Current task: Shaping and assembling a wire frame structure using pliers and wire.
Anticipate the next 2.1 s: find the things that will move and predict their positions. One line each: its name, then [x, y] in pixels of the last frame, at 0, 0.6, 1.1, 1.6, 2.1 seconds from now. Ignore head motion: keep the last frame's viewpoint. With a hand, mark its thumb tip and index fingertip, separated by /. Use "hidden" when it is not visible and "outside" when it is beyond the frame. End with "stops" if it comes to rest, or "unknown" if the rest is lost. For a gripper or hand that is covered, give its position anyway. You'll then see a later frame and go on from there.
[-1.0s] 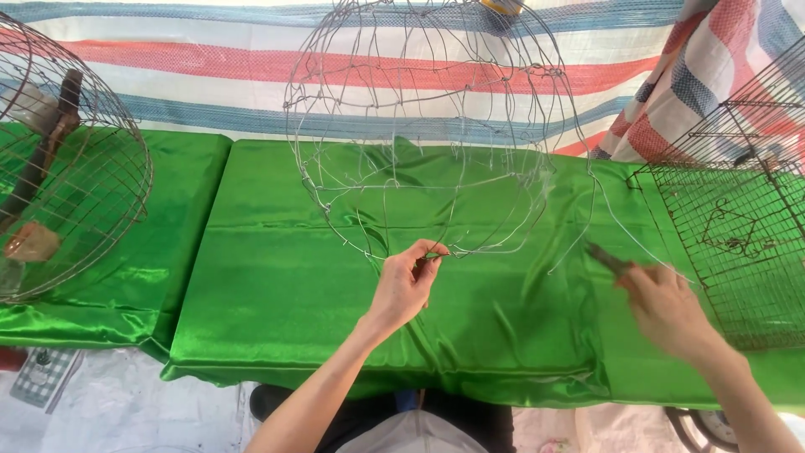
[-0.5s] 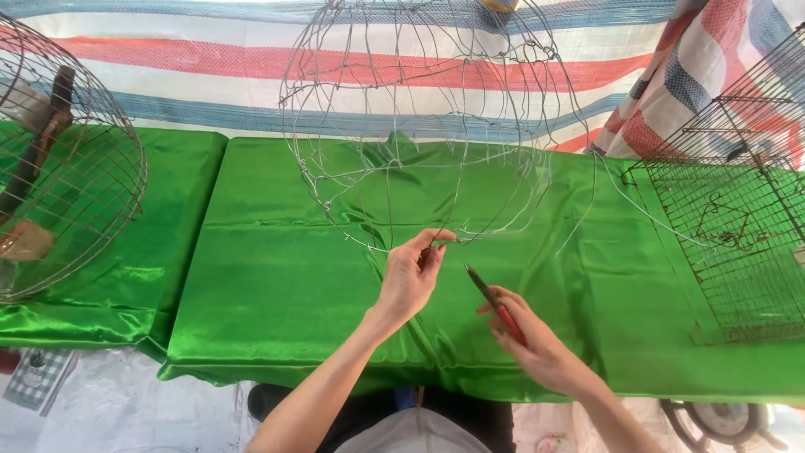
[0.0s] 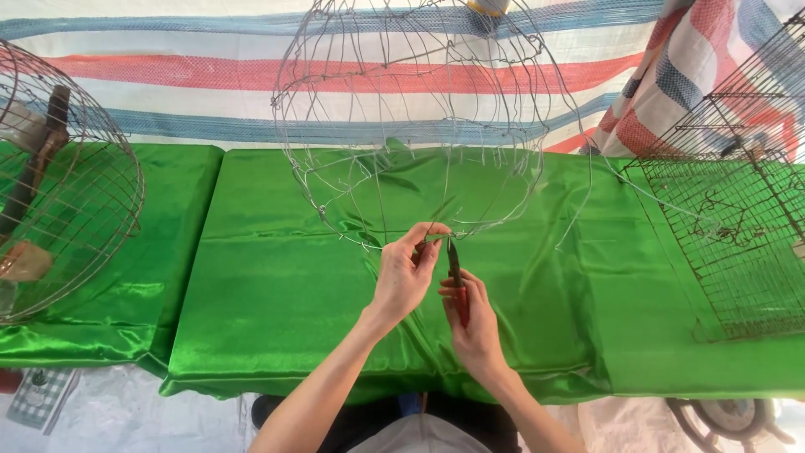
red-handled pliers: [458, 279] [437, 250] [442, 213] [442, 258] [477, 281]
round silver wire frame: [413, 116] [410, 98] [408, 91] [407, 96] [408, 101]
left hand: [440, 247]/[448, 233] [431, 231]/[442, 218] [429, 225]/[435, 209] [431, 229]/[437, 218] [443, 235]/[451, 224]
right hand: [448, 301]/[453, 274] [424, 261]/[427, 253] [418, 221]/[413, 222] [440, 275]/[439, 265] [478, 298]/[478, 303]

